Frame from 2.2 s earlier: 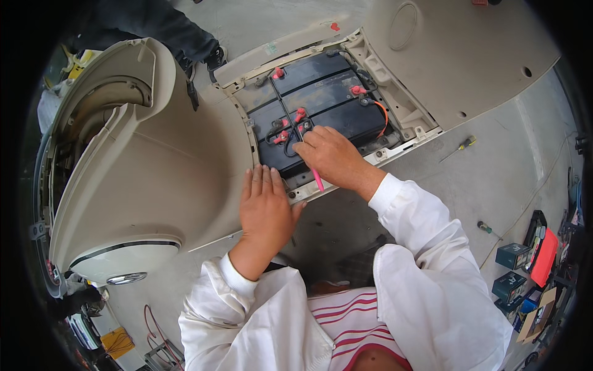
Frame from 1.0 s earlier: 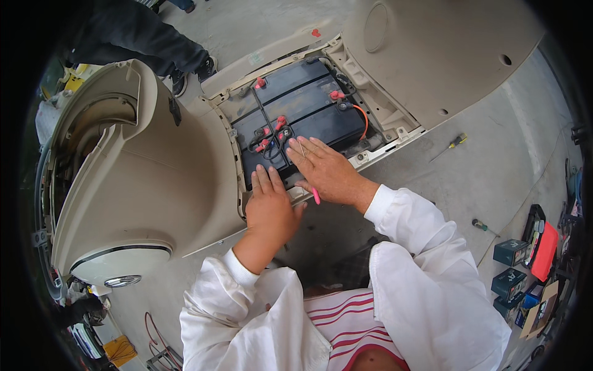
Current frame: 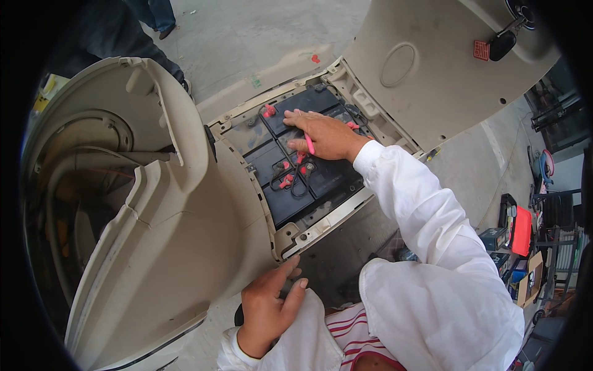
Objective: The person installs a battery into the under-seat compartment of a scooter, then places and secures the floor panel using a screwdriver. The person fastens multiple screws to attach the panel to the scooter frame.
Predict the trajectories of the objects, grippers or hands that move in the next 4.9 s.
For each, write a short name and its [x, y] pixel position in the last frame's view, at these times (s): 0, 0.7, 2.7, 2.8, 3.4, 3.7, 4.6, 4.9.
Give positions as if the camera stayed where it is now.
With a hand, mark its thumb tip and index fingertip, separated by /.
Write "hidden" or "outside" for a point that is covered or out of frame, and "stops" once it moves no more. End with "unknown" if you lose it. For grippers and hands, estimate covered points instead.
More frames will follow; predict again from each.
pink-handled hand tool: [309, 142] [320, 170] [387, 234] stops
left hand: [303, 283]/[295, 259] [312, 287]/[302, 261] [325, 285]/[315, 260] [325, 285]/[313, 257] [317, 232]/[297, 186] [335, 154]/[326, 119] [316, 106]/[306, 91] [318, 108]/[310, 92]
right hand: [294, 143]/[295, 113] [298, 176]/[298, 145] [393, 220]/[393, 214] [393, 215]/[392, 207] [331, 158]/[337, 121] [417, 210]/[415, 195] [406, 262]/[416, 255] [391, 269]/[412, 258]

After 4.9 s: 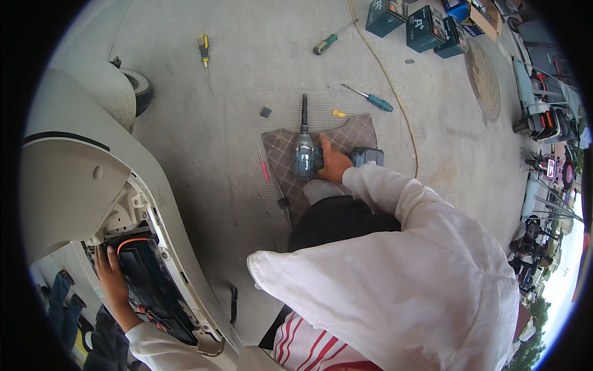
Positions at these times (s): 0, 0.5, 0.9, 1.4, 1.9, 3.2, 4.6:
blue-grey cordless impact wrench: [308, 156] [387, 106] [408, 123] hidden hidden hidden hidden
beige scooter floor panel: [95, 272] [95, 272] [95, 272] [95, 272] [99, 274] [77, 243] outside
left hand: [109, 249]/[98, 243] [133, 306]/[118, 290] [160, 317]/[136, 294] [214, 339]/[188, 318] [223, 320]/[183, 322] [216, 303]/[175, 309] unknown
right hand: [319, 171]/[325, 136] [383, 123]/[402, 112] [401, 136]/[415, 130] [240, 142]/[222, 136] [86, 254]/[80, 260] [62, 232]/[59, 236] [151, 364]/outside

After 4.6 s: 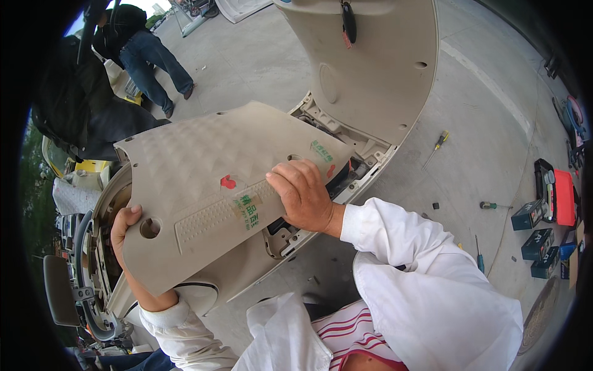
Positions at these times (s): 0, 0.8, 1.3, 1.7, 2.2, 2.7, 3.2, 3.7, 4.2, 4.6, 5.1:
beige scooter floor panel: [227, 178] [288, 172] [296, 172] [298, 175] [300, 176] [293, 175] [283, 177] [274, 190] [282, 183] [278, 173] [278, 172]
left hand: [131, 212]/[137, 198] [239, 237]/[241, 204] [241, 236]/[246, 212] [244, 239]/[247, 216] [250, 233]/[250, 212] [251, 218]/[242, 200] [256, 219]/[240, 203] [274, 205]/[249, 199] [281, 199]/[259, 197] [302, 237]/[274, 208] [305, 239]/[282, 209]
right hand: [278, 189]/[267, 172] [333, 221]/[320, 187] [337, 204]/[319, 185] [336, 205]/[318, 189] [338, 200]/[319, 190] [342, 215]/[321, 190] [345, 212]/[325, 188] [349, 208]/[323, 174] [350, 203]/[324, 173] [337, 208]/[323, 174] [305, 197]/[297, 164]

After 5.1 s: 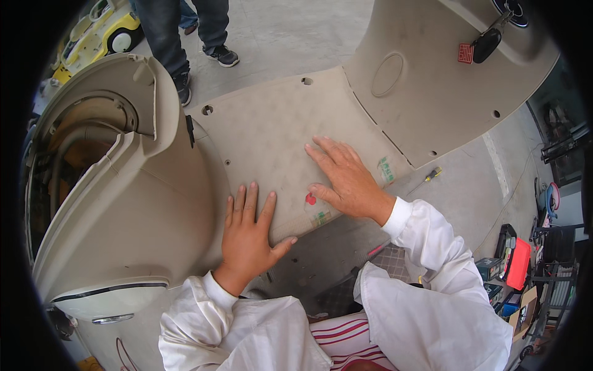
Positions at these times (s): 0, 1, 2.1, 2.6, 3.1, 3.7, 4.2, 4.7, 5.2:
beige scooter floor panel: [295, 148] [302, 145] [296, 170] [294, 156] [306, 153] [305, 165] [293, 151] [293, 160] [293, 173]
left hand: [287, 238]/[272, 194] [276, 238]/[276, 214] [244, 262]/[250, 246] [220, 255]/[221, 253] [262, 262]/[254, 212] [250, 258]/[241, 207] [257, 259]/[250, 211] [253, 256]/[253, 209] [253, 252]/[248, 252]
right hand: [308, 190]/[310, 147] [341, 143]/[336, 106] [206, 129]/[205, 108] [237, 226]/[234, 183] [260, 239]/[258, 186] [324, 215]/[333, 173] [331, 194]/[336, 164] [308, 229]/[303, 192] [301, 233]/[287, 202]

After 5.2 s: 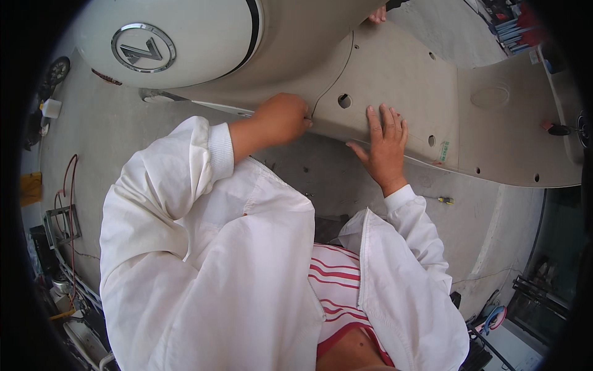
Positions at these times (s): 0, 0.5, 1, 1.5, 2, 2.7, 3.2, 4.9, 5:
left hand: [307, 123]/[299, 121] [321, 117]/[310, 125] [328, 90]/[314, 112] [299, 117]/[339, 79] [297, 119]/[335, 81] [287, 120]/[329, 79] [304, 105]/[284, 107] [322, 108]/[318, 113] [323, 109]/[319, 113]
right hand: [351, 143]/[372, 107] [338, 134]/[343, 99] [334, 121]/[346, 89] [333, 124]/[339, 97] [323, 127]/[340, 89] [406, 135]/[432, 114] [409, 129]/[422, 109] [336, 125]/[325, 90] [338, 127]/[326, 90]

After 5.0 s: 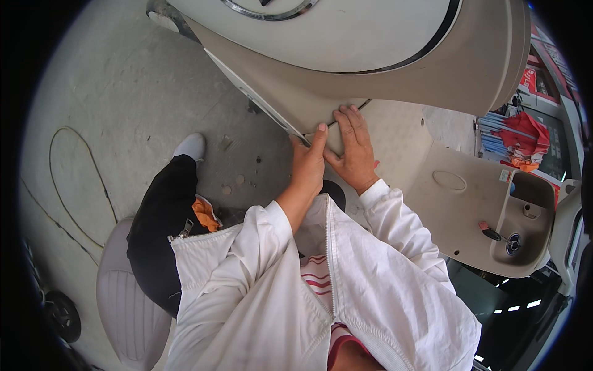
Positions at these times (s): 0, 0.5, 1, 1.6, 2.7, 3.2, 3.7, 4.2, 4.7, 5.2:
left hand: [322, 127]/[308, 121] [317, 127]/[303, 124] [313, 127]/[304, 124] [306, 139]/[293, 132] [308, 132]/[292, 124] [304, 132]/[293, 119] [303, 132]/[290, 125] [304, 132]/[287, 127] [301, 131]/[282, 126] [318, 128]/[290, 120]
right hand: [324, 146]/[337, 113] [344, 136]/[359, 105] [364, 114]/[390, 95] [318, 146]/[340, 104] [316, 133]/[344, 98] [313, 138]/[337, 102] [329, 106]/[369, 94] [344, 106]/[388, 96] [329, 146]/[369, 115] [364, 116]/[386, 100]

